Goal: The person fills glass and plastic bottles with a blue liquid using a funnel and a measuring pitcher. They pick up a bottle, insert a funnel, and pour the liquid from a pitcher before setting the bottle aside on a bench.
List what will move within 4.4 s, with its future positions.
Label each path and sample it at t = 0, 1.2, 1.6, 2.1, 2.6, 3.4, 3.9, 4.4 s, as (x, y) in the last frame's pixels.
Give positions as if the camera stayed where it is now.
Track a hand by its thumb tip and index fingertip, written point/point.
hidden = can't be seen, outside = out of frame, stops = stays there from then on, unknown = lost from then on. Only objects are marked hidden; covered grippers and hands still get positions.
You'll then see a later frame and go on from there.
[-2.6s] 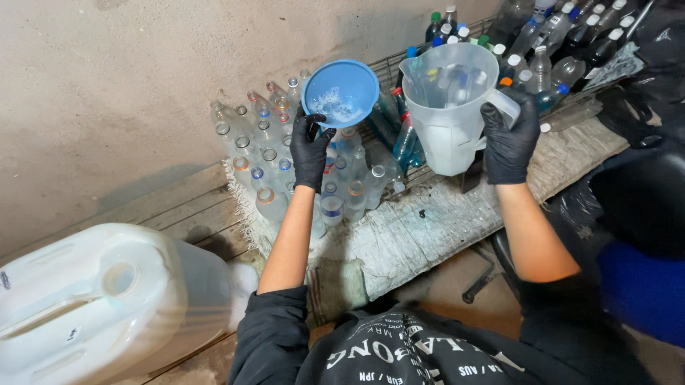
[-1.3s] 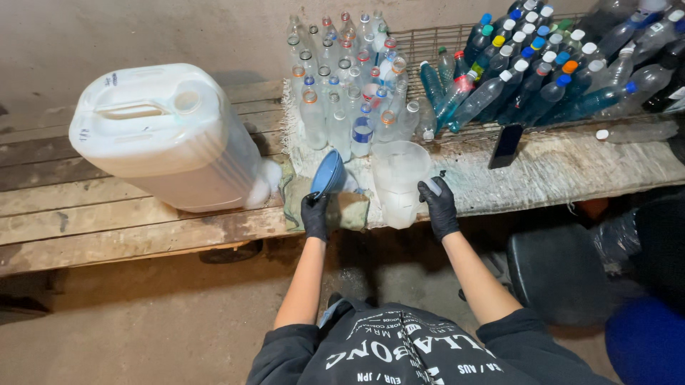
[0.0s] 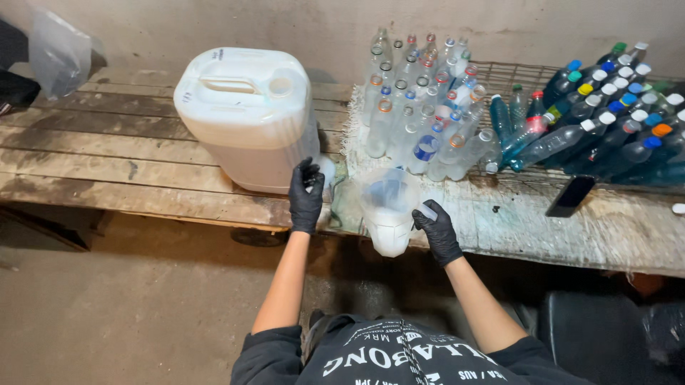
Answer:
clear plastic measuring pitcher: (390, 211) (300, 200) (291, 212) (264, 260) (265, 258) (278, 267) (280, 302) (282, 315)
large white plastic jerrycan: (250, 118) (260, 116) (249, 124) (232, 162) (240, 169) (234, 182) (237, 199) (252, 205)
left hand: (322, 173)/(310, 158) (278, 91)/(267, 91) (270, 117)/(255, 114) (248, 178)/(238, 166) (253, 185)/(250, 172) (246, 205)/(247, 195) (239, 256)/(241, 234) (252, 272)/(251, 265)
right hand: (409, 209)/(416, 210) (328, 192)/(333, 194) (328, 191)/(330, 197) (301, 203)/(301, 221) (292, 195)/(293, 216) (301, 206)/(306, 224) (322, 251)/(319, 270) (329, 296)/(319, 307)

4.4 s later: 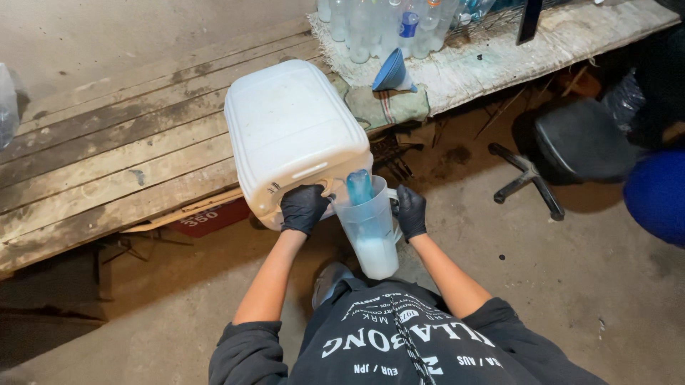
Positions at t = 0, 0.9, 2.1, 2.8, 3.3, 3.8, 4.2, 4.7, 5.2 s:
clear plastic measuring pitcher: (369, 227) (367, 233) (366, 215) (355, 156) (342, 107) (339, 101) (367, 92) (437, 97) (480, 85)
large white plastic jerrycan: (296, 139) (297, 145) (294, 131) (277, 102) (260, 56) (252, 50) (251, 50) (250, 59) (250, 59)
left hand: (329, 197)/(324, 193) (328, 206)/(326, 199) (318, 171)/(314, 166) (296, 112)/(289, 103) (275, 53)/(265, 45) (261, 29)/(251, 23) (258, 21)/(248, 12) (350, 40)/(344, 23) (400, 102)/(375, 97)
right hand: (403, 185)/(398, 201) (402, 194)/(397, 210) (410, 176)/(406, 190) (408, 119)/(398, 134) (391, 94)/(383, 102) (376, 90)/(381, 92) (401, 87)/(406, 91) (473, 90)/(478, 95) (538, 78)/(526, 95)

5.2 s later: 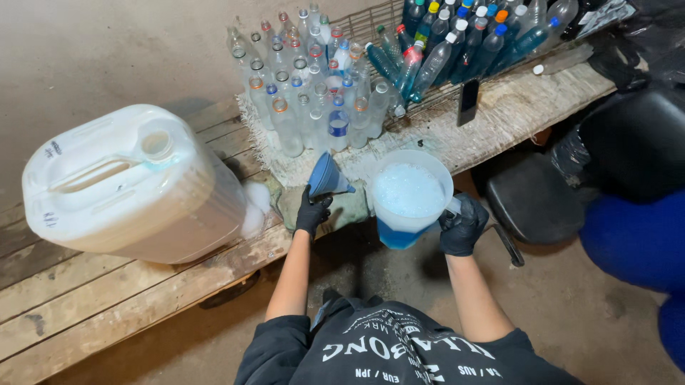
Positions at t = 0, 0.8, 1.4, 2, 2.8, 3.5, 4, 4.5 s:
blue plastic funnel: (327, 176) (306, 138) (324, 21) (343, 15) (349, 30) (353, 27) stops
clear plastic measuring pitcher: (408, 198) (414, 151) (433, 76) (421, 53) (417, 45) (423, 37) (425, 32) (420, 32)
left hand: (333, 196)/(310, 185) (308, 175)/(292, 167) (327, 67)/(307, 58) (344, 52)/(328, 45) (352, 64)/(336, 54) (353, 60)/(339, 50) stops
right hand: (466, 196)/(455, 214) (467, 151)/(456, 160) (485, 70)/(475, 79) (470, 34)/(464, 48) outside/(445, 9) outside outside outside

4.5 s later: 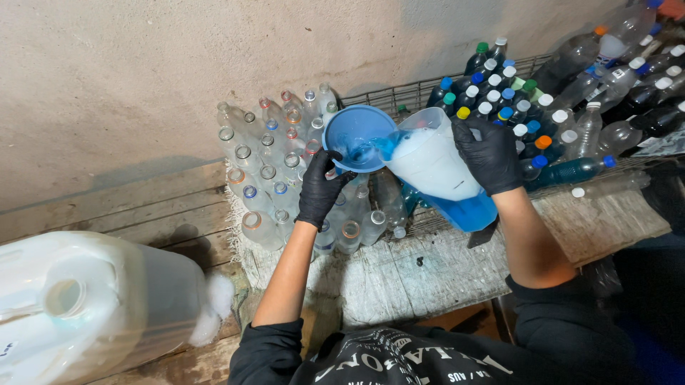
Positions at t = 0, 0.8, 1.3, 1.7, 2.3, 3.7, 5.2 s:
blue plastic funnel: (360, 139) (360, 137) (359, 136) (359, 136) (359, 136) (351, 128) (362, 157)
clear plastic measuring pitcher: (439, 167) (438, 175) (440, 174) (438, 172) (437, 173) (432, 166) (438, 193)
left hand: (354, 172)/(339, 159) (353, 172)/(337, 157) (352, 168)/(337, 155) (353, 167)/(337, 154) (353, 168)/(337, 155) (348, 163)/(332, 149) (353, 187)/(340, 170)
right hand: (454, 124)/(457, 126) (453, 128)/(461, 125) (453, 124)/(461, 125) (454, 119)/(460, 123) (451, 125)/(459, 126) (467, 116)/(466, 128) (473, 148)/(478, 147)

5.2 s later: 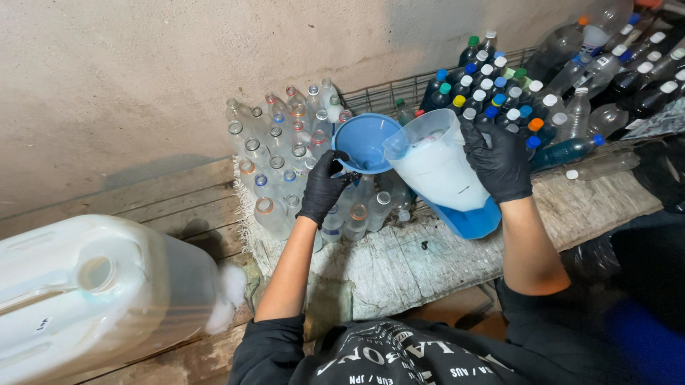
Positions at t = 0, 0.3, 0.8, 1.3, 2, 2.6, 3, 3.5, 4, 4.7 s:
right hand: (471, 127)/(476, 127) (470, 121)/(476, 122) (466, 120)/(475, 121) (462, 115)/(470, 121) (461, 115)/(471, 121) (452, 122)/(463, 122) (452, 122)/(463, 118) stops

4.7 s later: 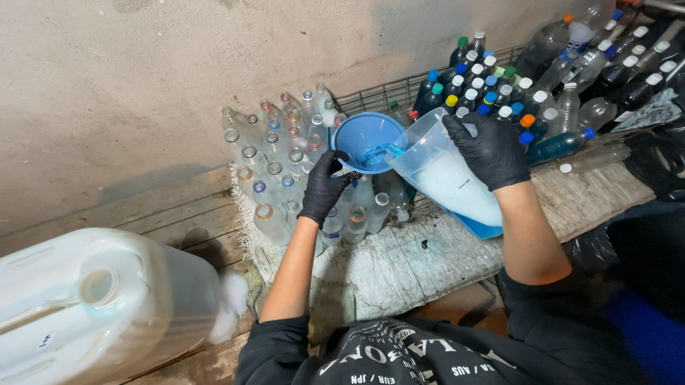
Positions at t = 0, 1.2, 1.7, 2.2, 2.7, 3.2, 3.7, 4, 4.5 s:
blue plastic funnel: (368, 142) (367, 142) (368, 142) (367, 142) (364, 139) (363, 139) (378, 157) (382, 167) (383, 166)
clear plastic measuring pitcher: (445, 173) (443, 172) (442, 174) (441, 175) (438, 172) (436, 173) (452, 187) (452, 193) (450, 202)
left hand: (359, 174)/(346, 158) (358, 174)/(345, 158) (358, 174)/(345, 158) (359, 174)/(345, 158) (358, 171)/(343, 155) (355, 173)/(340, 158) (363, 186)/(354, 169) (369, 197)/(361, 179) (368, 197)/(359, 179)
right hand: (446, 123)/(457, 114) (442, 121)/(455, 118) (440, 120)/(455, 118) (442, 122)/(457, 119) (448, 123)/(457, 122) (466, 136)/(475, 147) (491, 154)/(498, 156) (489, 162)/(496, 167) (479, 164)/(488, 171)

